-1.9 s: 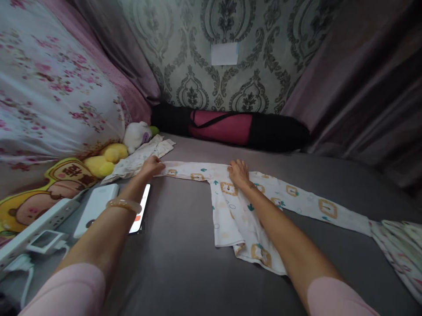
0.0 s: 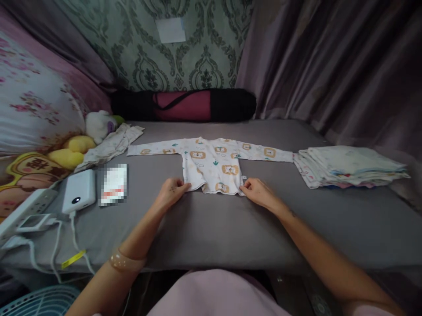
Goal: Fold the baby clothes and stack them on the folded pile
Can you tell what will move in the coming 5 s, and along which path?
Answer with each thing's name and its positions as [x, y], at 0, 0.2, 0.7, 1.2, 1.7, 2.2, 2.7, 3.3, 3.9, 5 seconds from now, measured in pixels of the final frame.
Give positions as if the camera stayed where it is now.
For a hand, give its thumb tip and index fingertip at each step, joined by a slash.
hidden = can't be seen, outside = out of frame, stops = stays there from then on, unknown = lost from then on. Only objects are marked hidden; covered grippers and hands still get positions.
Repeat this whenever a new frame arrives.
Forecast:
left hand: [190, 183]/[184, 190] [179, 182]/[173, 183] [172, 183]/[175, 184] [217, 172]/[219, 174] [238, 174]/[238, 163] [248, 185]/[243, 170] [259, 202]/[250, 183] [175, 166]/[176, 169] [177, 150]/[177, 151] [173, 182]/[168, 188]
right hand: [241, 187]/[245, 191] [244, 184]/[245, 187] [248, 186]/[240, 183] [248, 160]/[245, 159] [254, 154]/[246, 150] [254, 152]/[248, 151] [219, 155]/[223, 149] [227, 206]/[221, 190] [187, 156]/[189, 149] [191, 195]/[182, 190]

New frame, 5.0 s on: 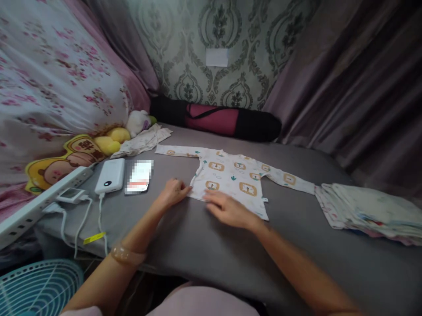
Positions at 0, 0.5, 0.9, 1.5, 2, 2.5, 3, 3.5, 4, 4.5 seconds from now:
left hand: [192, 186]/[186, 191] [191, 188]/[189, 183] [191, 196]/[196, 193] [204, 180]/[210, 181] [255, 169]/[259, 166] [262, 176]/[258, 164] [265, 179]/[260, 163] [253, 164]/[251, 157] [219, 146]/[223, 153] [217, 154]/[220, 145]
right hand: [211, 203]/[202, 196] [239, 219]/[231, 205] [264, 217]/[253, 214] [291, 192]/[283, 190] [306, 182]/[303, 181] [312, 168]/[313, 166] [299, 140]/[303, 141] [281, 136]/[284, 138] [229, 143]/[230, 148] [252, 156]/[252, 154]

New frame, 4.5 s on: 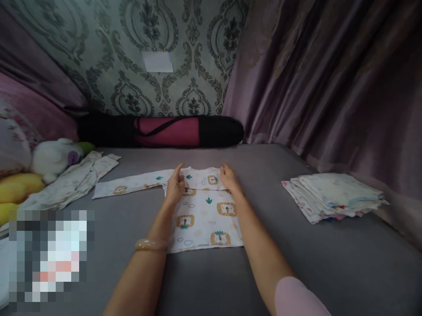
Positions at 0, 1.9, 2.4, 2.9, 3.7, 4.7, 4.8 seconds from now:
left hand: [183, 178]/[184, 165] [126, 187]/[124, 186] [120, 187]/[109, 187] [116, 187]/[105, 189] [106, 180]/[111, 178] [135, 148]/[137, 149] [139, 147]/[141, 149]
right hand: [222, 168]/[222, 165] [179, 180]/[182, 170] [176, 177]/[180, 168] [170, 182]/[171, 174] [166, 188]/[160, 186] [157, 180]/[164, 169] [166, 170]/[167, 167]

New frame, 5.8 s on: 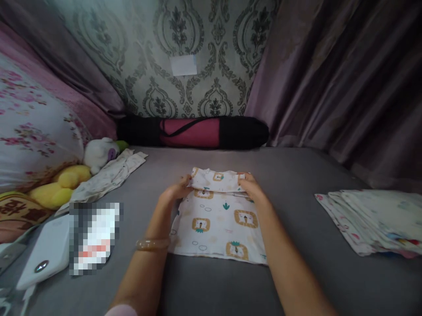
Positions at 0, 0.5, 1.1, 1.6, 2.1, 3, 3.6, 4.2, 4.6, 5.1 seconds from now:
white lion-print baby shirt: [218, 211] [218, 211] [218, 212] [220, 212] [222, 211] [223, 209] [220, 209] [219, 210] [219, 211] [222, 219]
left hand: [192, 189]/[192, 181] [185, 194]/[188, 189] [186, 178]/[185, 181] [194, 172]/[193, 173] [193, 171]/[192, 173] [209, 180]/[201, 171] [203, 187]/[200, 176] [194, 205]/[196, 199] [190, 206]/[192, 195] [169, 246]/[164, 238]
right hand: [238, 182]/[235, 173] [240, 182]/[240, 173] [241, 184]/[243, 176] [244, 179]/[244, 172] [250, 183]/[245, 177] [234, 185]/[239, 175] [234, 186]/[236, 176] [231, 217]/[235, 199] [240, 225]/[242, 206] [281, 304]/[262, 279]

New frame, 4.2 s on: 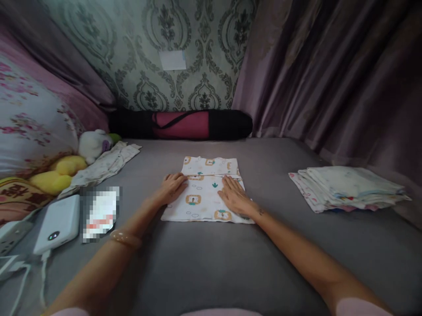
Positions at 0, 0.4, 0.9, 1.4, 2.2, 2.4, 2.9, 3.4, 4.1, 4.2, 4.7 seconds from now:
white lion-print baby shirt: [209, 189] [210, 189] [211, 192] [209, 190] [211, 192] [213, 197] [213, 197] [213, 182] stops
left hand: [188, 185]/[189, 182] [184, 186]/[186, 178] [167, 216]/[162, 213] [171, 213]/[168, 211] [171, 219]/[176, 217] [170, 229]/[176, 229] [173, 219]/[175, 219] [187, 169]/[186, 167] [213, 182]/[209, 172] [216, 187]/[211, 175] [209, 182]/[207, 174]
right hand: [219, 192]/[223, 179] [227, 197]/[229, 185] [254, 243]/[242, 231] [250, 216]/[252, 219] [258, 216]/[247, 215] [267, 223]/[255, 223] [265, 216]/[257, 215] [243, 172]/[241, 170] [221, 180]/[222, 172] [219, 185]/[220, 174] [218, 183]/[219, 174]

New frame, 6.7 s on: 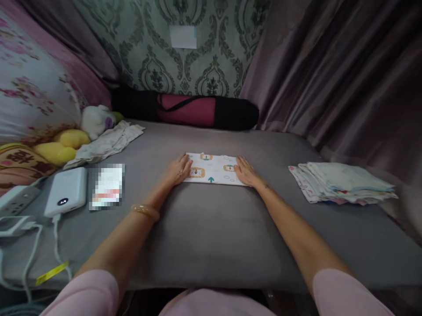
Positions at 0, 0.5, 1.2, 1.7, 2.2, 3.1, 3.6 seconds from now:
left hand: [191, 162]/[189, 156] [184, 162]/[185, 158] [176, 166]/[182, 159] [176, 165]/[181, 157] [193, 168]/[194, 160] [195, 173]/[195, 164] [196, 167]/[195, 162]
right hand: [235, 166]/[237, 159] [209, 166]/[211, 158] [196, 163]/[199, 155] [182, 163]/[184, 155] [206, 166]/[211, 157] [226, 161]/[231, 155] [231, 162]/[233, 158]

